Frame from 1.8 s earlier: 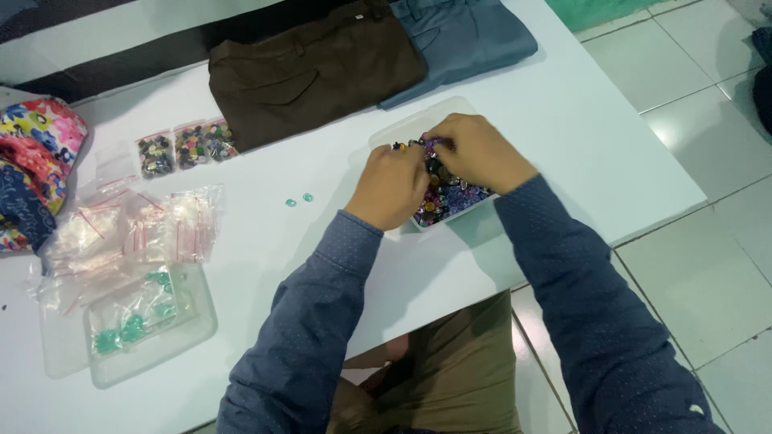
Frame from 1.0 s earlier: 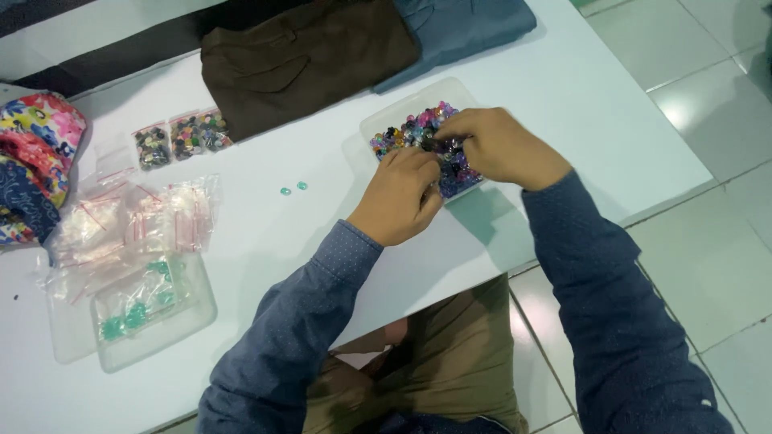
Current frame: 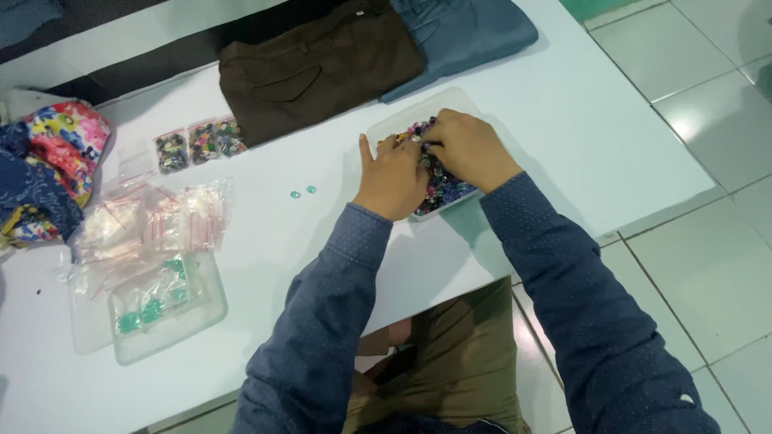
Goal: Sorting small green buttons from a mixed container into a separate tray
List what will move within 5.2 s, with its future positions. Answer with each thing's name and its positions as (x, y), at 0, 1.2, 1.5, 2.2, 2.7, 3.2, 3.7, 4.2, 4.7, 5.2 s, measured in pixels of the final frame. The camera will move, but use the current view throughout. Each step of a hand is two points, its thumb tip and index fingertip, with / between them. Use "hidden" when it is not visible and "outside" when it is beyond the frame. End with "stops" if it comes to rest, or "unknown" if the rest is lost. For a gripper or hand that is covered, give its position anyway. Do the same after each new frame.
small green button: hidden (349, 183) (297, 205) stops
small green button: hidden (374, 170) (309, 201) stops
left hand: (418, 170)/(417, 158) (352, 189)/(348, 183) (298, 213)/(295, 208) (297, 214)/(294, 207) (300, 215)/(287, 206) (385, 167)/(389, 156) (461, 164)/(469, 144) (421, 156)/(430, 150) (401, 157)/(412, 151) (397, 157)/(413, 137)
right hand: (434, 150)/(428, 145) (369, 177)/(364, 165) (313, 207)/(303, 201) (306, 206)/(306, 199) (309, 211)/(307, 197) (410, 163)/(409, 145) (497, 158)/(490, 143) (480, 157)/(471, 156) (452, 186)/(436, 193) (451, 153)/(428, 147)

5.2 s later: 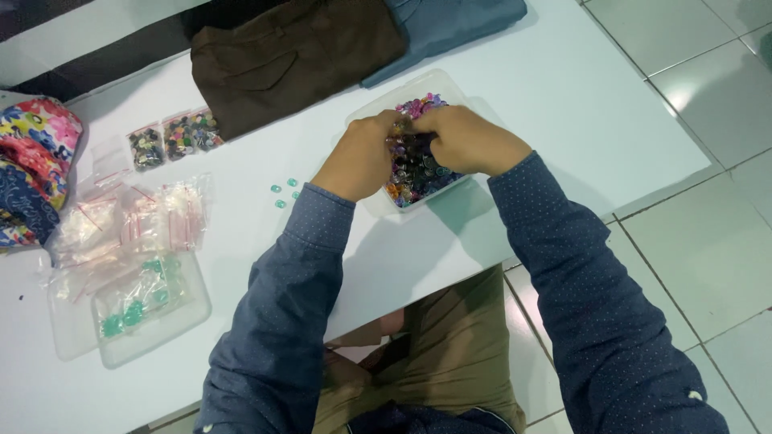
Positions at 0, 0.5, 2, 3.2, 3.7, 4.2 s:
left hand: (378, 146)/(395, 124) (426, 179)/(435, 182) (421, 136)/(451, 116) (450, 135)/(450, 131) (407, 127)/(406, 122) (402, 130)/(410, 122)
right hand: (434, 140)/(410, 134) (465, 134)/(439, 135) (487, 122)/(458, 85) (495, 109)/(488, 85) (444, 115)/(430, 107) (435, 149)/(426, 141)

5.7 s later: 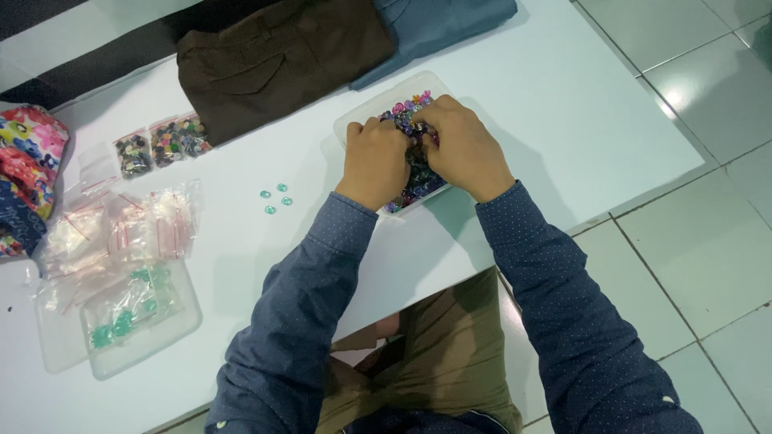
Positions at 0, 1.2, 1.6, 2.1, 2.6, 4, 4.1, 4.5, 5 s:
left hand: (397, 160)/(399, 157) (414, 168)/(412, 160) (363, 141)/(358, 142) (384, 163)/(384, 160) (388, 169)/(386, 159) (404, 184)/(408, 180) (398, 179)/(400, 169) (395, 171)/(395, 174) (396, 169)/(397, 168)
right hand: (427, 136)/(414, 123) (413, 122)/(400, 115) (394, 149)/(394, 147) (406, 158)/(403, 156) (435, 128)/(422, 121) (426, 129)/(403, 134) (429, 125)/(402, 126) (461, 124)/(441, 114) (423, 177)/(430, 166)

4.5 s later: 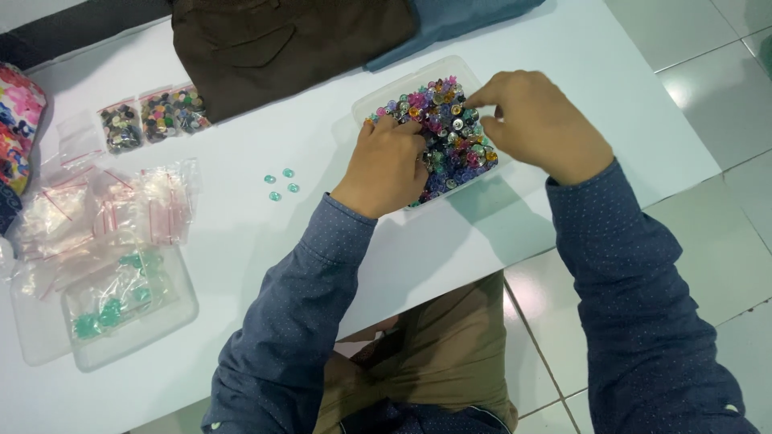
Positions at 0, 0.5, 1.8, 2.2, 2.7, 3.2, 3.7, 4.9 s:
small green button: hidden hidden (293, 217) (276, 218) (277, 212) stops
small green button: hidden hidden (309, 209) (296, 203) (294, 200) (293, 206) (300, 202) (300, 202)
left hand: (415, 163)/(413, 165) (415, 161)/(416, 159) (290, 228)/(288, 222) (274, 227)/(269, 219) (274, 221)/(268, 214) (286, 221)/(278, 213) (449, 140)/(447, 126) (369, 133)/(384, 122)
right hand: (492, 117)/(469, 104) (447, 171)/(453, 159) (305, 222)/(292, 214) (288, 216)/(284, 205) (291, 209)/(285, 203) (296, 221)/(287, 206) (495, 143)/(496, 126) (413, 153)/(403, 130)

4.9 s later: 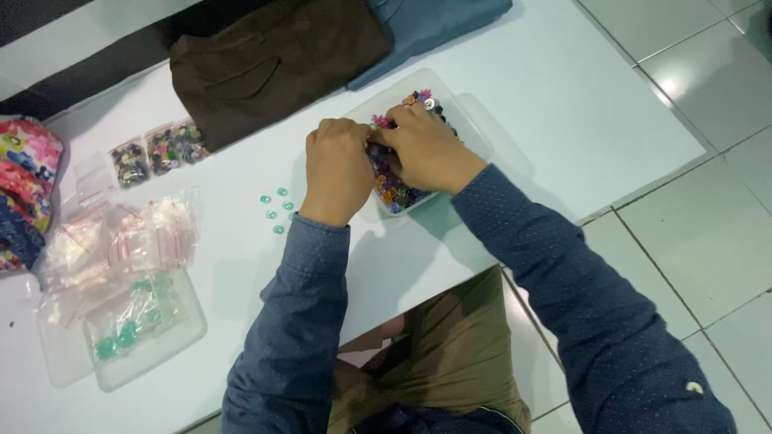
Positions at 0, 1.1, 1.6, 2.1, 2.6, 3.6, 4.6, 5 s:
left hand: (353, 148)/(366, 137) (350, 139)/(367, 126) (347, 139)/(366, 122) (413, 182)/(425, 174) (402, 154)/(409, 144) (401, 136)/(408, 145) (386, 132)/(398, 112) (363, 116)/(373, 99)
right hand: (397, 164)/(386, 143) (409, 127)/(403, 130) (399, 131)/(403, 133) (443, 133)/(439, 133) (450, 116)/(438, 122) (459, 130)/(447, 120) (432, 117)/(418, 99) (399, 141)/(387, 140)

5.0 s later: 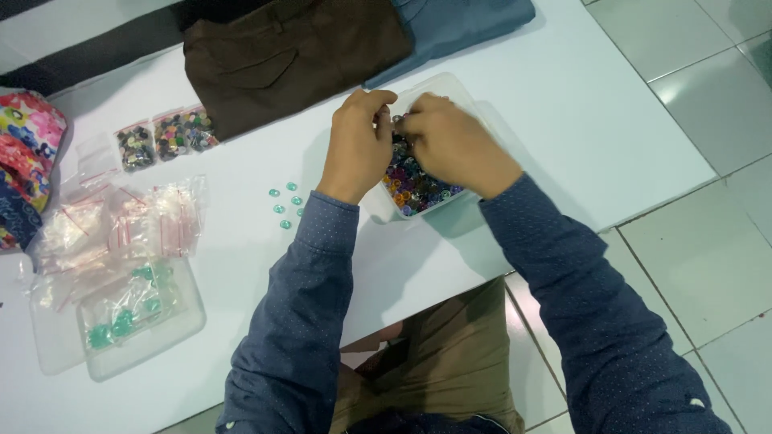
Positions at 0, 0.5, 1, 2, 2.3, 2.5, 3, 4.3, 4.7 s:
left hand: (381, 112)/(391, 95) (385, 116)/(397, 102) (389, 124)/(399, 119) (293, 245)/(291, 239) (286, 242)/(284, 241) (284, 245)/(277, 245) (232, 256)/(229, 261) (240, 210)/(241, 204) (246, 174)/(253, 189)
right hand: (415, 139)/(402, 138) (433, 126)/(426, 112) (436, 124)/(431, 123) (300, 239)/(295, 233) (300, 236)/(296, 228) (302, 236)/(296, 225) (207, 243)/(196, 235) (258, 167)/(255, 173) (261, 193)/(250, 182)

